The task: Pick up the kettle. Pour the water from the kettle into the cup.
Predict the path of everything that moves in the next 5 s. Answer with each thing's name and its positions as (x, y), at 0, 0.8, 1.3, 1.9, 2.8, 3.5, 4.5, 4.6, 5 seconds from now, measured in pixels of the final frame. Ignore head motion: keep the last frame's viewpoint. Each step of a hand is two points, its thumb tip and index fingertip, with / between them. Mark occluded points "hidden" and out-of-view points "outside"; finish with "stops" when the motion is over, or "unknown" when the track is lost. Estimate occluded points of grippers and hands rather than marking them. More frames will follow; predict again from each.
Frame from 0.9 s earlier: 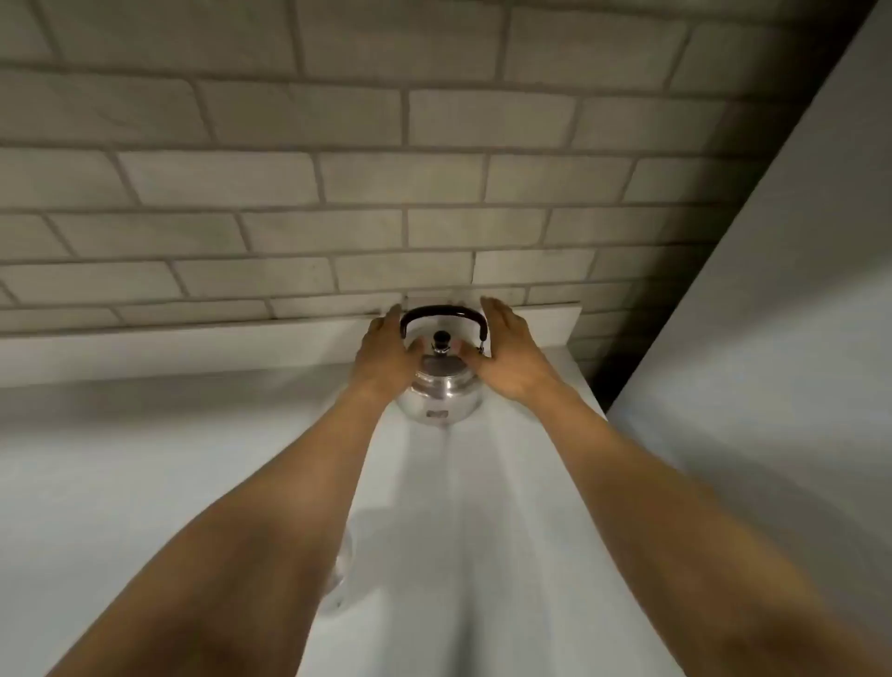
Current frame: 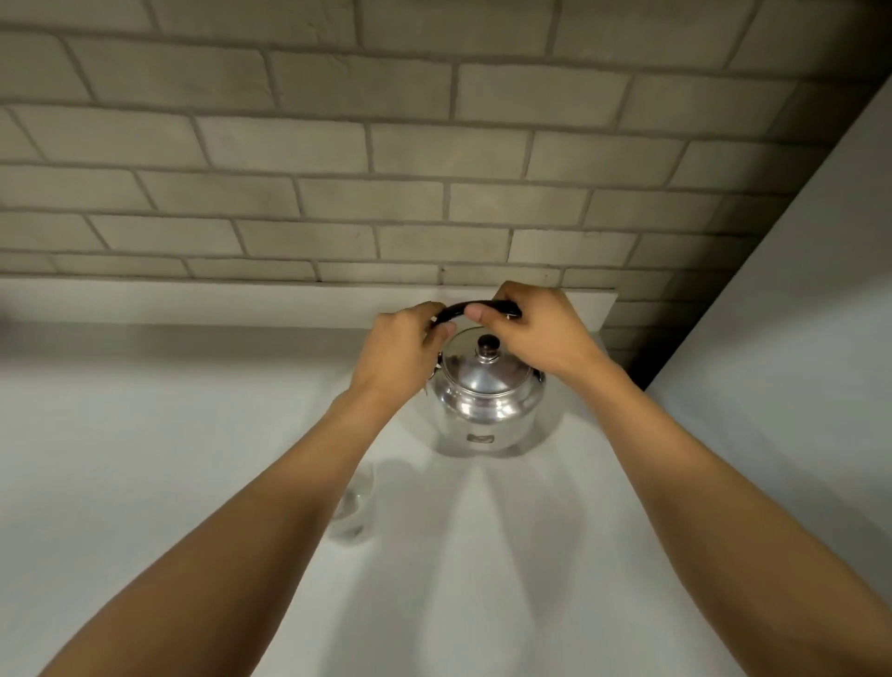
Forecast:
silver kettle with black handle: (485, 384) (502, 489) (495, 489) (483, 484) (486, 476) (493, 475) (489, 467) stops
left hand: (445, 321)/(449, 315) (491, 522)/(453, 454) (478, 516)/(435, 450) (457, 510)/(418, 450) (449, 511)/(418, 439) (462, 504)/(420, 446) (455, 498)/(418, 448) (453, 496)/(416, 447) (449, 495)/(424, 441)
right hand: (471, 302)/(500, 322) (478, 409)/(513, 430) (434, 414)/(483, 424) (355, 425)/(394, 406) (321, 424)/(367, 403) (311, 427)/(367, 404) (305, 425)/(354, 403) stops

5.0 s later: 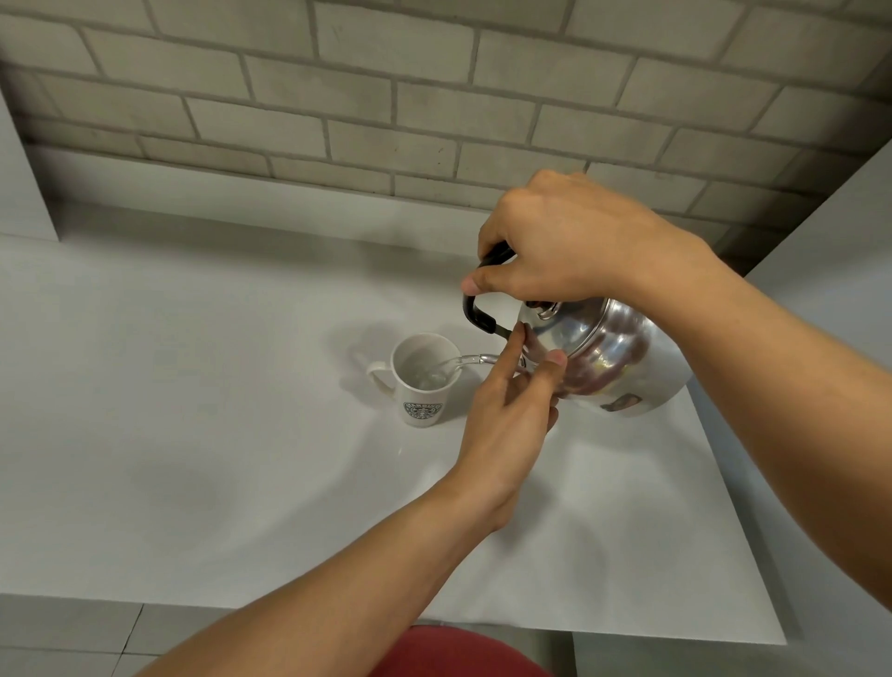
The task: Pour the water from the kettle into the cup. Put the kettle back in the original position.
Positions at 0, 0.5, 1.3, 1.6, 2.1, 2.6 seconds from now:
silver kettle with black handle: (594, 339) (592, 339) (582, 362) (600, 372) (601, 357) (546, 263)
left hand: (563, 356)/(536, 316) (558, 356)/(528, 316) (558, 392)/(531, 323) (548, 350)/(532, 306) (558, 292)/(558, 286) (523, 209)/(518, 201)
right hand: (453, 281)/(488, 275) (450, 282)/(490, 277) (550, 270)/(557, 274) (609, 279)/(606, 280) (662, 305)/(645, 282) (596, 244)/(589, 257)

